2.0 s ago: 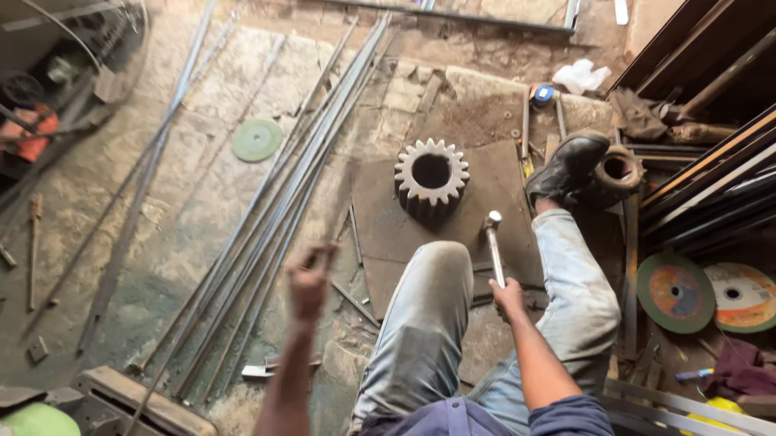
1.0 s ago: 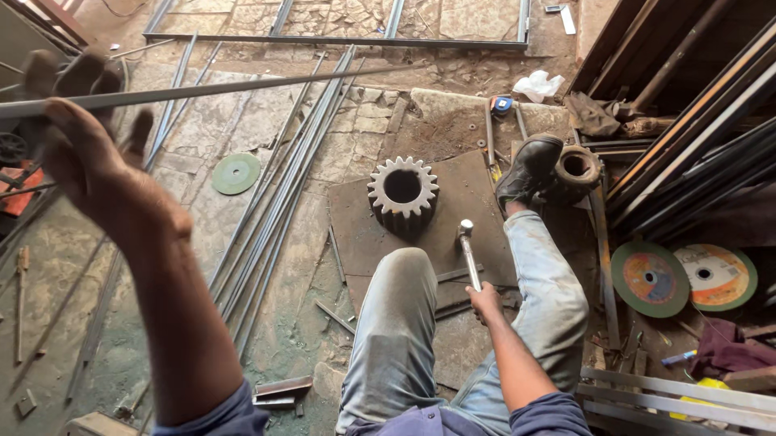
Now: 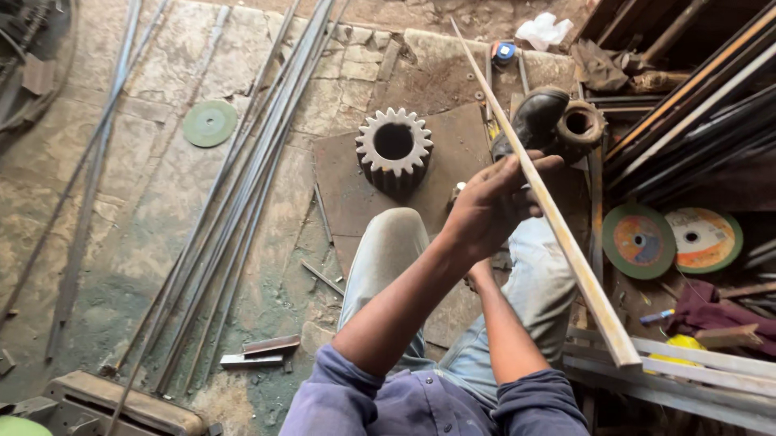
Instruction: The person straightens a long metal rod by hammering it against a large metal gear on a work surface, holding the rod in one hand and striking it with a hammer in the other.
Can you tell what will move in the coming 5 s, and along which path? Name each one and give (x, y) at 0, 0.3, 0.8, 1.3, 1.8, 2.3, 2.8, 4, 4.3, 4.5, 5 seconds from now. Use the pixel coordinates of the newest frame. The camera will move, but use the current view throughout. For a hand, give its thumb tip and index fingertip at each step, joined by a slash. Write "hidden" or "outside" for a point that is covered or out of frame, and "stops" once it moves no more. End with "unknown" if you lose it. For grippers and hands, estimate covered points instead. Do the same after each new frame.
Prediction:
metal hammer: (458, 194) (459, 195) (463, 210) (466, 224) (448, 145) (441, 184) (452, 200) (446, 170) (452, 210) (457, 213) (462, 204)
long square metal rod: (521, 157) (515, 151) (492, 150) (395, 175) (401, 175) (419, 127) (432, 85) (408, 151) (410, 98) (399, 94) (391, 125)
left hand: (509, 162)/(537, 154) (500, 149)/(526, 162) (479, 148)/(503, 158) (360, 268)/(366, 277) (345, 295)/(345, 302) (357, 262)/(352, 268) (377, 196)/(377, 197) (337, 286)/(339, 302) (366, 216)/(364, 209) (357, 210)/(353, 200) (325, 273)/(331, 280)
right hand: (455, 244)/(459, 249) (453, 244)/(456, 248) (461, 253)/(464, 259) (464, 253)/(469, 261) (453, 191)/(457, 183) (447, 210)/(454, 205) (447, 224)/(453, 245) (455, 205)/(447, 221) (442, 234)/(446, 246) (447, 232)/(450, 235) (460, 223)/(456, 219)

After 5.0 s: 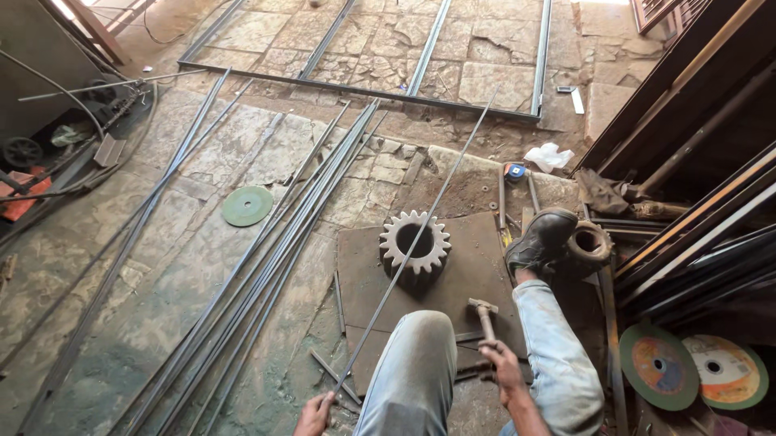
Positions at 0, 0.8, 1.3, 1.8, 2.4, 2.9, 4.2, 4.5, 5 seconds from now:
metal hammer: (486, 326) (490, 329) (499, 353) (483, 303) hidden hidden (481, 312) (483, 312) (484, 329)
long square metal rod: (418, 237) (446, 217) (510, 215) (515, 217) (512, 213) (520, 207) (545, 196) (545, 193) (439, 228)
left hand: (337, 386)/(341, 394) (413, 300)/(417, 306) (506, 321)/(521, 285) (509, 311)/(533, 310) (508, 305)/(537, 292) (521, 293)/(547, 273) (560, 238)/(583, 273) (563, 236)/(588, 267) (407, 298)/(405, 315)
right hand: (484, 346)/(479, 341) (489, 344)/(481, 346) (492, 348)/(489, 338) (478, 348)/(487, 338) (487, 344)/(495, 328) (482, 348)/(485, 339) (473, 352)/(490, 337) (475, 349)/(483, 331) (481, 349)/(475, 350)

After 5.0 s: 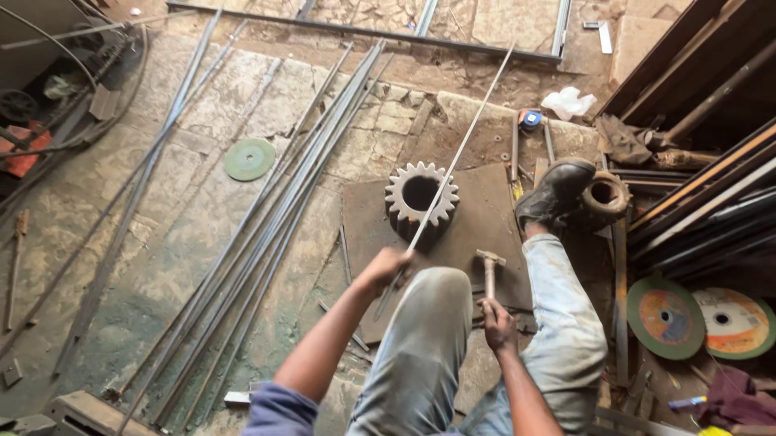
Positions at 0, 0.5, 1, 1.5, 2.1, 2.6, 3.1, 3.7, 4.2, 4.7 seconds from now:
metal hammer: (490, 282) (487, 294) (495, 279) (483, 211) (476, 280) (495, 275) (493, 272) (494, 271) (500, 285) (503, 296)
long square metal rod: (446, 179) (452, 160) (449, 193) (449, 209) (451, 171) (460, 147) (459, 151) (454, 155) (522, 111) (562, 94)
left hand: (412, 252)/(411, 268) (384, 290)/(379, 299) (371, 322)/(366, 332) (366, 329)/(361, 339) (383, 298)/(381, 305) (446, 187)/(445, 177) (432, 181)/(435, 172) (398, 263)/(399, 277) (512, 191)/(537, 181) (566, 137)/(602, 147)
right hand: (486, 301)/(480, 302) (492, 297)/(490, 299) (483, 317)/(486, 321) (484, 257)/(489, 254) (473, 318)/(475, 317) (492, 301)/(503, 285) (500, 286)/(501, 278) (496, 287)/(497, 278) (498, 297)/(497, 285) (501, 303)/(498, 293)

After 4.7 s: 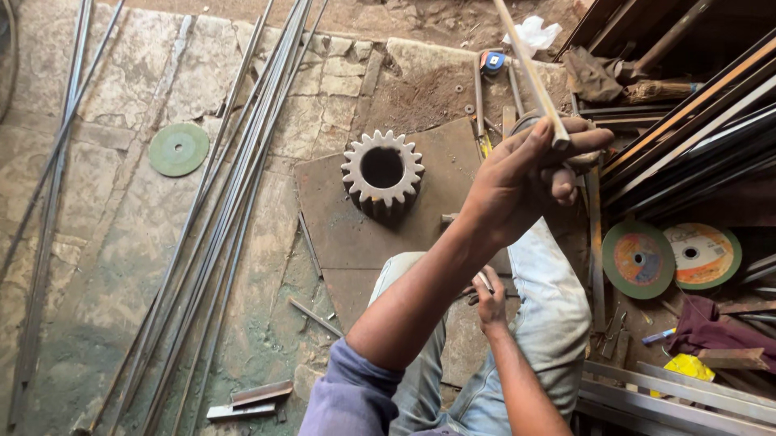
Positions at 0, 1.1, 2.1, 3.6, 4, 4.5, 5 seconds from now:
metal hammer: (478, 269) (468, 259) (437, 188) (449, 222) (455, 238) (454, 235) (454, 242)
long square metal rod: (527, 63) (486, 78) (407, 160) (532, 114) (441, 143) (393, 189) (428, 129)
left hand: (536, 121)/(578, 127) (473, 138)/(520, 145) (370, 271)/(373, 280) (533, 136)/(578, 128) (433, 173)/(444, 185) (329, 351)/(330, 367) (395, 211)/(388, 208)
right hand: (476, 277)/(472, 266) (488, 267)/(476, 258) (444, 232)/(456, 218) (457, 279)/(473, 274) (463, 274)/(467, 271) (462, 273)/(468, 269) (461, 280)/(469, 273)

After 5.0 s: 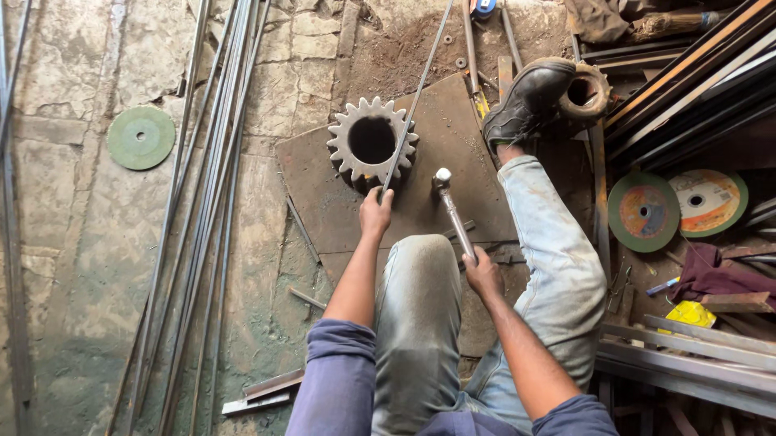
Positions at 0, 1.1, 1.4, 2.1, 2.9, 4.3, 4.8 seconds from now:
metal hammer: (455, 218) (427, 167) (433, 143) (443, 195) (443, 206) (439, 203) (448, 212)
long square metal rod: (417, 97) (340, 269) (335, 279) (379, 114) (496, 100) (512, 69) (384, 135)
left hand: (389, 192)/(381, 189) (336, 315)/(336, 314) (326, 337)/(321, 336) (358, 227)/(353, 210) (510, 204)/(536, 163) (517, 151)/(569, 170) (366, 254)/(359, 259)
right hand: (465, 256)/(472, 249) (447, 200)/(451, 205) (454, 190)/(450, 195) (461, 227)/(464, 229) (459, 248)/(466, 255) stops

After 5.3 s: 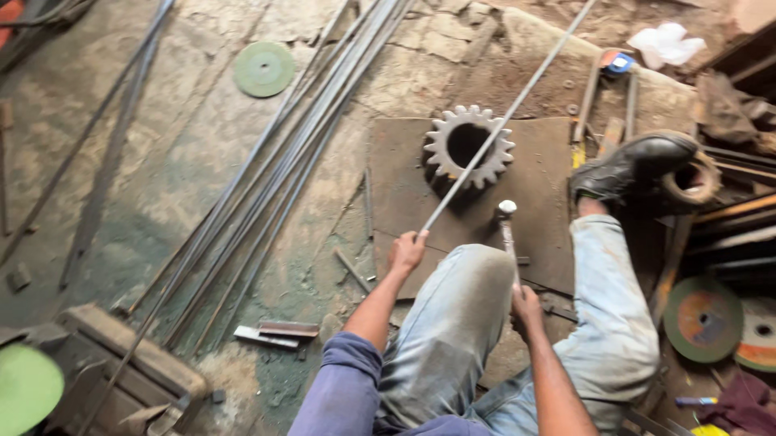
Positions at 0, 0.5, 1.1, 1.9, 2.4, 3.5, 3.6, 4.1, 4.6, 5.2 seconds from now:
long square metal rod: (503, 121) (435, 134) (257, 168) (130, 89) stops
long square metal rod: hidden hidden hidden hidden hidden hidden (333, 135) (340, 126) (345, 127) (459, 113)
left hand: (427, 230)/(419, 240) (366, 308)/(366, 319) (308, 339)/(318, 353) (205, 191)/(178, 182) (337, 224)/(326, 216) (304, 229)/(277, 217) (308, 230)/(286, 219) (294, 230)/(280, 224) (298, 224)/(294, 234) (386, 237)/(388, 252)
right hand: (515, 283)/(511, 294) (516, 270)/(512, 282) (516, 265)/(514, 276) (517, 271)/(514, 281) (517, 272)/(514, 283) (519, 274)/(521, 285) (518, 273)/(520, 283) (517, 274)/(521, 283) (514, 268)/(518, 281) (511, 264)/(514, 276)

